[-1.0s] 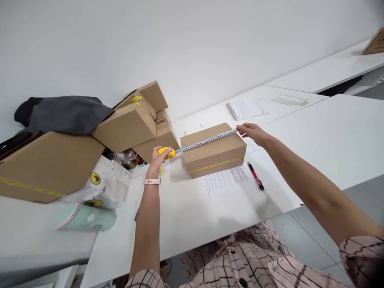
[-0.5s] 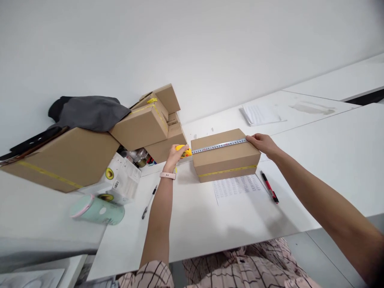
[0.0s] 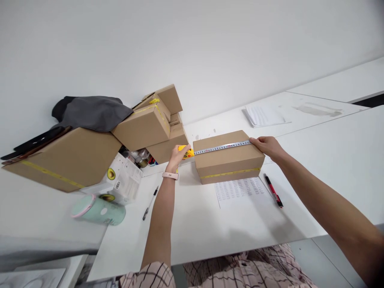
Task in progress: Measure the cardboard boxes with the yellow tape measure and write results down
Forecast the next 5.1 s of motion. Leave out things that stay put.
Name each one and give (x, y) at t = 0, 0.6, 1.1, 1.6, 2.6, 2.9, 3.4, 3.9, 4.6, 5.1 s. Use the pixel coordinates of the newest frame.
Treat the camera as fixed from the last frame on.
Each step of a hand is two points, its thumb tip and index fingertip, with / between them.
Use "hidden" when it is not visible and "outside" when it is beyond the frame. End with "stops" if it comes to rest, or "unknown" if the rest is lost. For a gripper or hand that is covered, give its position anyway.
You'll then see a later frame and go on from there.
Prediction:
yellow tape measure: (187, 151) (229, 213) (242, 190) (245, 191) (214, 175) (243, 204) (251, 203) (248, 179) (249, 179) (246, 190)
small cardboard box with yellow tape: (228, 157) (228, 157) (228, 157) (228, 157) (227, 148) (226, 150) (225, 149) (225, 150) stops
left hand: (191, 146)/(186, 149) (229, 205)/(233, 196) (239, 172)/(246, 179) (244, 176)/(247, 180) (221, 169)/(213, 163) (253, 197)/(243, 194) (263, 199)/(251, 195) (258, 175)/(245, 169) (257, 173)/(246, 170) (256, 188)/(242, 180)
right hand: (249, 139)/(254, 147) (233, 128)/(237, 134) (220, 134)/(224, 137) (221, 127)/(223, 133) (237, 121)/(236, 129) (238, 120)/(238, 132) (229, 124)/(236, 130) (230, 125)/(237, 131) (230, 125)/(238, 131) (235, 122)/(238, 132)

